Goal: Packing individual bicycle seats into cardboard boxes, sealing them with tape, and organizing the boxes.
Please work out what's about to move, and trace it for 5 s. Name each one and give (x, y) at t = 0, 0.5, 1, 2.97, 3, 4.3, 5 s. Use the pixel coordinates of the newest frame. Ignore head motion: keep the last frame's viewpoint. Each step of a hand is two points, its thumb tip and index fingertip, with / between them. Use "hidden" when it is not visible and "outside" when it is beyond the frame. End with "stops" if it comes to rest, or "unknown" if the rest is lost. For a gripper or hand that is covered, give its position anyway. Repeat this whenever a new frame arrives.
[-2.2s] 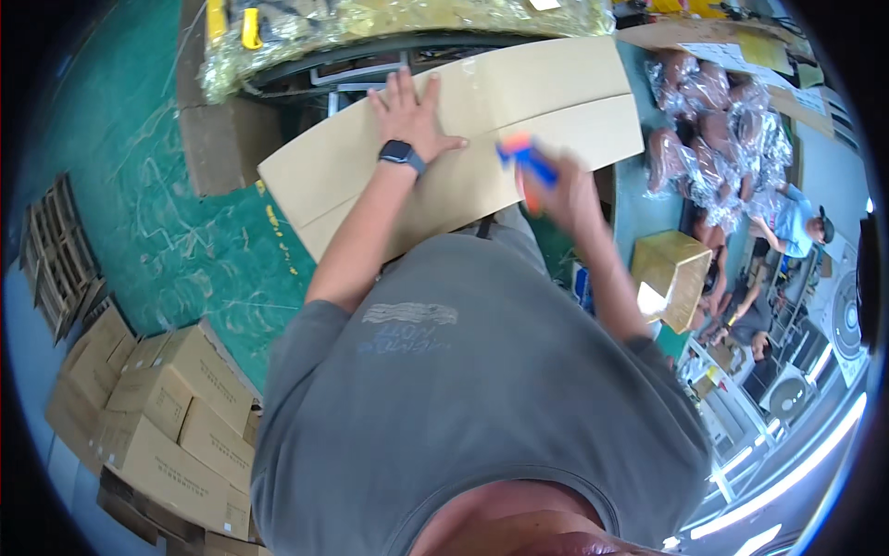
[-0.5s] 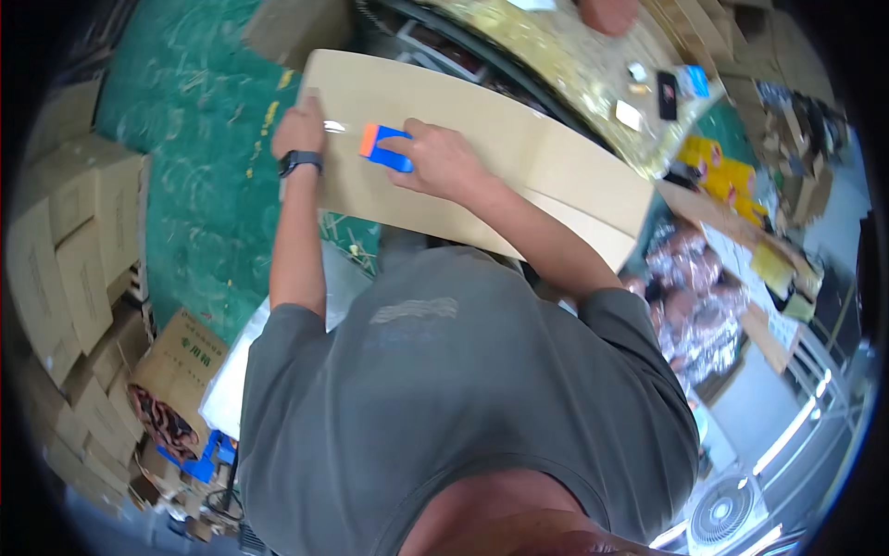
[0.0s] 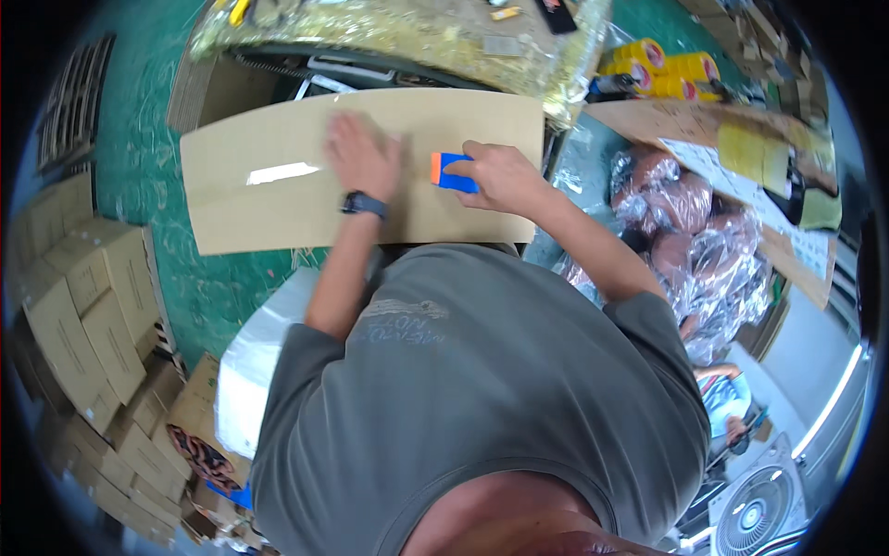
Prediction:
long cardboard box: (361, 170) (374, 156) (364, 156) (424, 134) stops
blue and orange tape dispenser: (454, 171) (529, 161) (553, 65) stops
bagged brown bicycle seat: hidden hidden hidden (589, 165) (588, 165) (328, 104) hidden
bagged brown bicycle seat: hidden hidden hidden (646, 243) (644, 241) (367, 126) hidden
left hand: (392, 136)/(344, 113) (393, 145)/(353, 118) (199, 179)/(169, 202) (586, 241)/(583, 234) (586, 237)/(585, 231) (331, 126)/(337, 105) (549, 367)/(565, 348)
right hand: (477, 193)/(464, 174) (532, 175)/(532, 163) (549, 99)/(566, 96) (661, 298)/(679, 297) (679, 294)/(691, 298) (359, 135)/(358, 127) (506, 407)/(498, 407)

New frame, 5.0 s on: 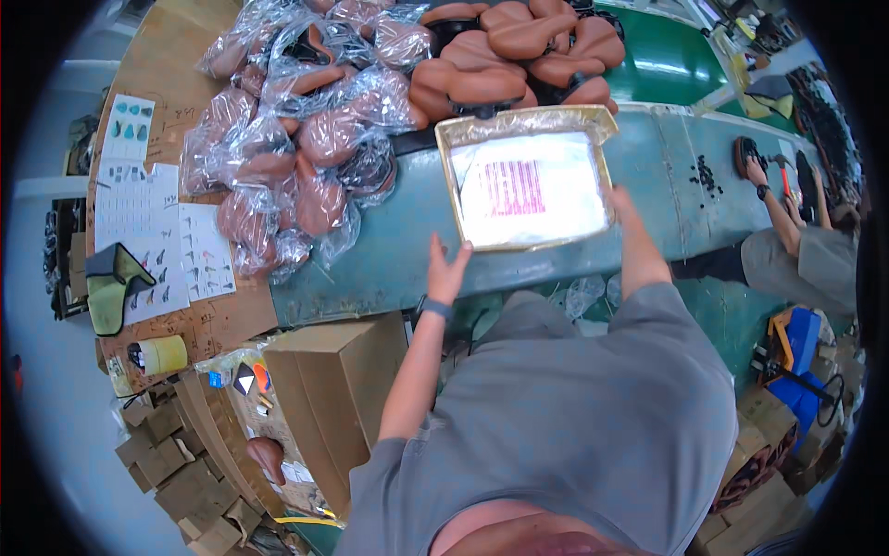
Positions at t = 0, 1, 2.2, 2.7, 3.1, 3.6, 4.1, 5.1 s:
yellow taped box of plastic bags: (528, 178) outside outside stops
bagged brown bicycle seat: hidden hidden (383, 265) (412, 233) (318, 369) (391, 409) (347, 420) (347, 420)
bagged brown bicycle seat: hidden hidden hidden (338, 130) (287, 243) (357, 385) stops
bagged brown bicycle seat: hidden hidden (342, 193) (335, 272) (335, 273) (335, 275) (335, 276) (340, 288)
left hand: (461, 246)/(434, 231) (481, 259)/(463, 235) (387, 296)/(369, 267) (404, 240)/(379, 237) (353, 409)/(346, 391) (402, 397)/(401, 395) (320, 424)/(309, 422) (358, 313)/(361, 309)
right hand: (599, 183)/(608, 187) (511, 2)/(507, 7) (351, 198)/(339, 189) (357, 140)/(359, 130) (337, 281)/(323, 272) (351, 400)/(352, 394) (312, 261)/(332, 229) (313, 240)/(305, 226)

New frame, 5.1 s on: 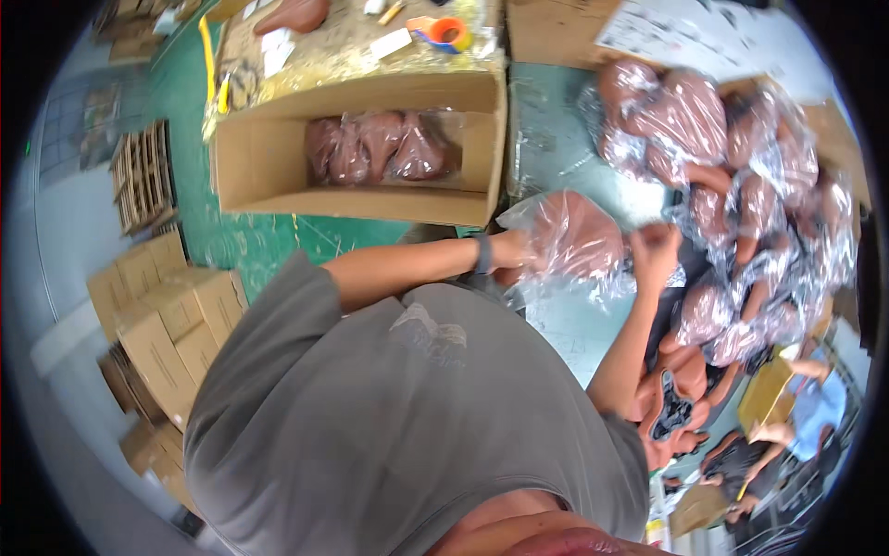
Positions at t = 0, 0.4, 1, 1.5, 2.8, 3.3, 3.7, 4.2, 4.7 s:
white liner sheet: hidden hidden hidden (336, 412) (372, 375) (385, 149) (431, 145) stops
bagged brown bicycle seat: (569, 236) (468, 178) (469, 140) hidden (323, 258) hidden hidden hidden hidden
bagged brown bicycle seat: (653, 264) (592, 283) (570, 243) (569, 251) (569, 251) (569, 251) (586, 246) (527, 182) (411, 179)
bagged brown bicycle seat: hidden hidden hidden hidden (705, 319) (705, 319) (705, 319) (710, 315) (629, 278)
left hand: (536, 270)/(537, 260) (434, 198)/(442, 196) (448, 163)/(460, 156) (379, 336)/(398, 343) (313, 290)/(332, 306) (286, 162)/(306, 156) (442, 219)/(458, 194) (505, 291)/(523, 261) (390, 242)/(386, 184)
right hand: (636, 234)/(655, 230) (551, 306)/(591, 309) (516, 286)/(548, 292) (323, 378)/(326, 387) (336, 375)/(343, 368) (389, 230)/(386, 216) (545, 261)/(593, 278) (686, 309)/(723, 332) (611, 300)/(623, 289)

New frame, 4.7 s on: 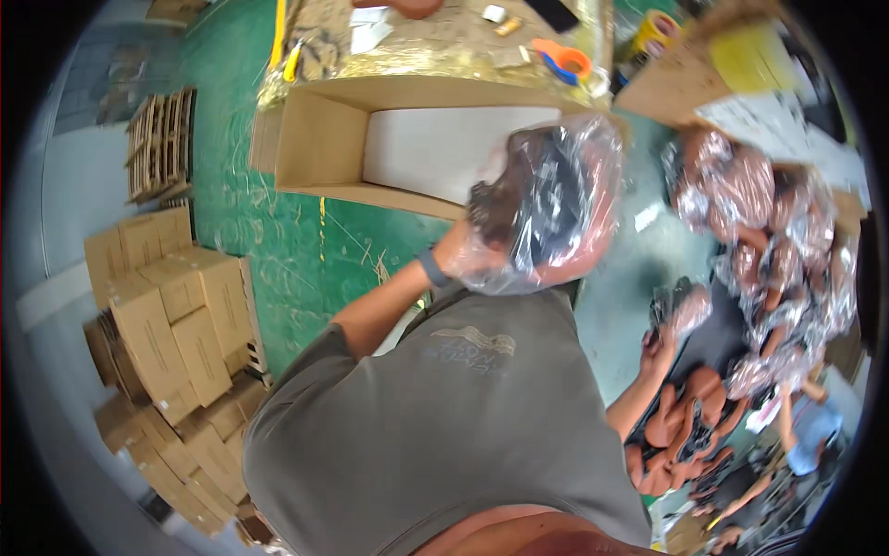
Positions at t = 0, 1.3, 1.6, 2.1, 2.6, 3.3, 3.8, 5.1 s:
bagged brown bicycle seat: (549, 202) (386, 150) (386, 150) (386, 150) hidden hidden hidden hidden
bagged brown bicycle seat: (681, 309) (442, 146) (442, 146) (442, 146) (442, 146) (442, 146) (442, 146) hidden
bagged brown bicycle seat: hidden (705, 163) (683, 171) (652, 195) (693, 219) (691, 229) stops
bagged brown bicycle seat: (739, 188) (739, 188) (738, 181) (705, 177) stops
loosely bagged brown bicycle seat: hidden (753, 244) (753, 244) (753, 244) (753, 244) (712, 260) (700, 328) (724, 340)
bagged brown bicycle seat: hidden hidden hidden (801, 265) (711, 313) (644, 367) (657, 387) (657, 387)
left hand: (512, 261)/(507, 200) (515, 171)/(530, 141) (658, 216)/(646, 177) (646, 233)/(620, 203) (661, 271)/(689, 234) (706, 257)/(696, 218) (673, 305)/(672, 282) (721, 331)/(714, 320)
right hand: (666, 327)/(673, 318) (681, 189)/(701, 206) (658, 208)/(681, 216) (776, 273)/(794, 271) (668, 320)/(696, 329) (662, 356)/(680, 360) (701, 329)/(693, 317) (735, 359)/(740, 366)

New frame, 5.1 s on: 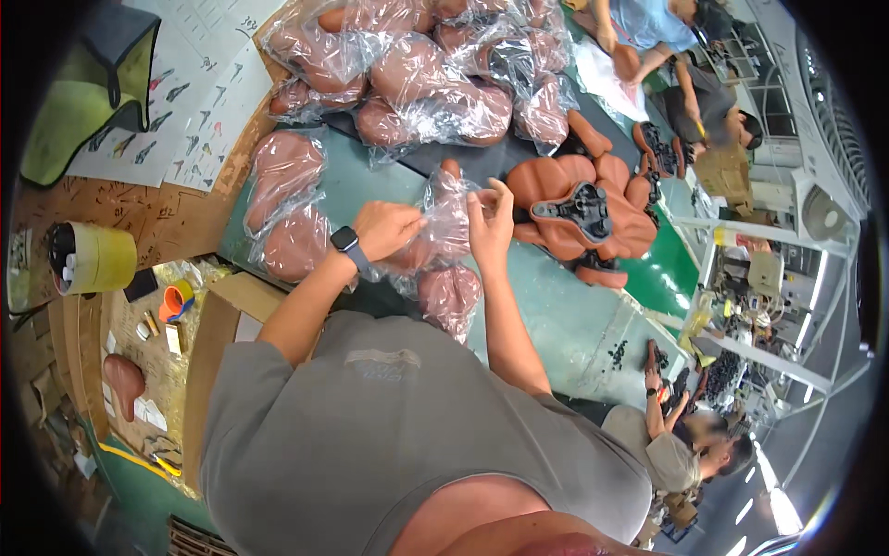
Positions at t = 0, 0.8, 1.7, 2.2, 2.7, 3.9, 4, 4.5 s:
loosely bagged brown bicycle seat: (417, 239) (389, 250) stops
bagged brown bicycle seat: (413, 72) (411, 120) (349, 209) (334, 244) (334, 244) (334, 244) (334, 244) hidden
bagged brown bicycle seat: (472, 111) (483, 115) (458, 212) stops
bagged brown bicycle seat: hidden (388, 15) (388, 15) (395, 18) (382, 82) (386, 116) stops
bagged brown bicycle seat: hidden hidden hidden (516, 76) (453, 175) stops
bagged brown bicycle seat: hidden hidden hidden hidden (376, 12) (397, 52) (382, 70) (308, 140)
bagged brown bicycle seat: hidden hidden hidden hidden (473, 55) (486, 120) (486, 114) (500, 169)
left hand: (422, 221)/(409, 226) (434, 189)/(434, 190) (384, 173)/(389, 154) (393, 27)/outside (357, 106)/(347, 63) (385, 70)/(388, 44) (357, 103)/(352, 58) (307, 116)/(296, 88)
right hand: (470, 196)/(489, 182) (510, 124)/(525, 130) (557, 216)/(568, 192) (509, 60)/(539, 61) (472, 163)/(472, 142) (476, 128)/(480, 110) (475, 113)/(473, 98) (478, 126)/(499, 114)

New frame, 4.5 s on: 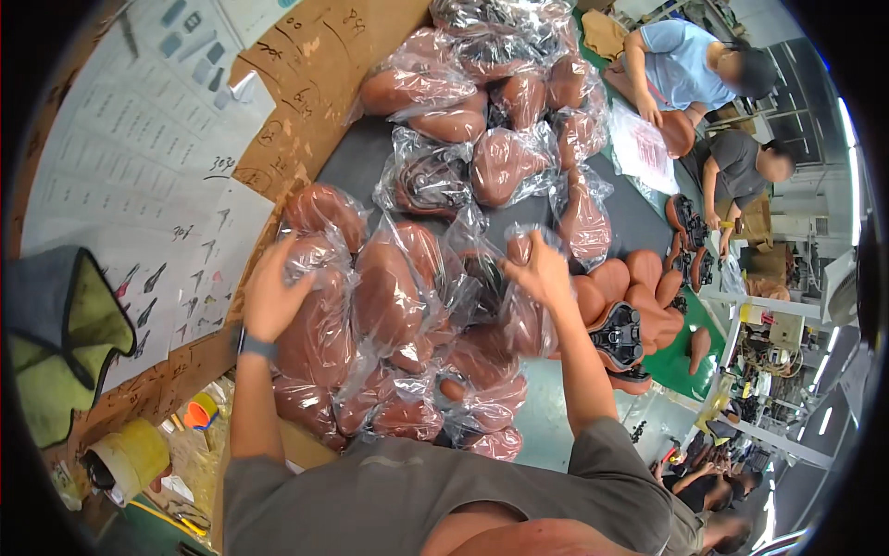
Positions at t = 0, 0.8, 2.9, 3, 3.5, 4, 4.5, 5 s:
bagged brown bicycle seat: (528, 299) (470, 362) hidden hidden hidden hidden hidden hidden
left hand: (311, 275)/(294, 235) (429, 93)/(433, 90) (317, 342)/(422, 333) (254, 421)/(368, 442) (413, 262)/(420, 146) (422, 111)/(454, 41) (452, 128)/(459, 41) (401, 386)/(393, 340)
right hand: (506, 262)/(530, 243) (505, 207)/(528, 195) (622, 249)/(574, 176) (619, 223)/(577, 160) (561, 274)/(585, 215) (516, 115)/(531, 62) (523, 161)/(525, 106) (542, 148)/(594, 124)

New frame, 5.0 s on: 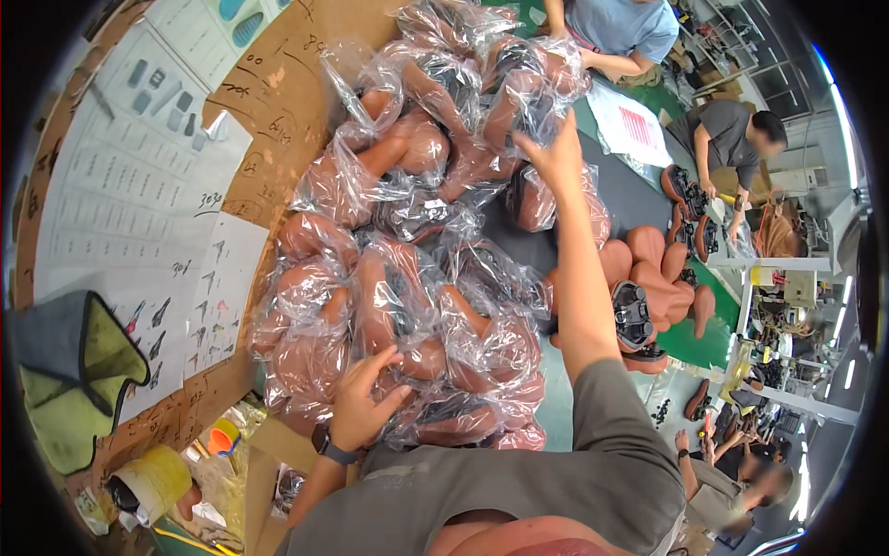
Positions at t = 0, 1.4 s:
left hand: (407, 392)/(394, 348) (381, 528)/(376, 510)
right hand: (518, 136)/(568, 103) (535, 410)/(562, 384)

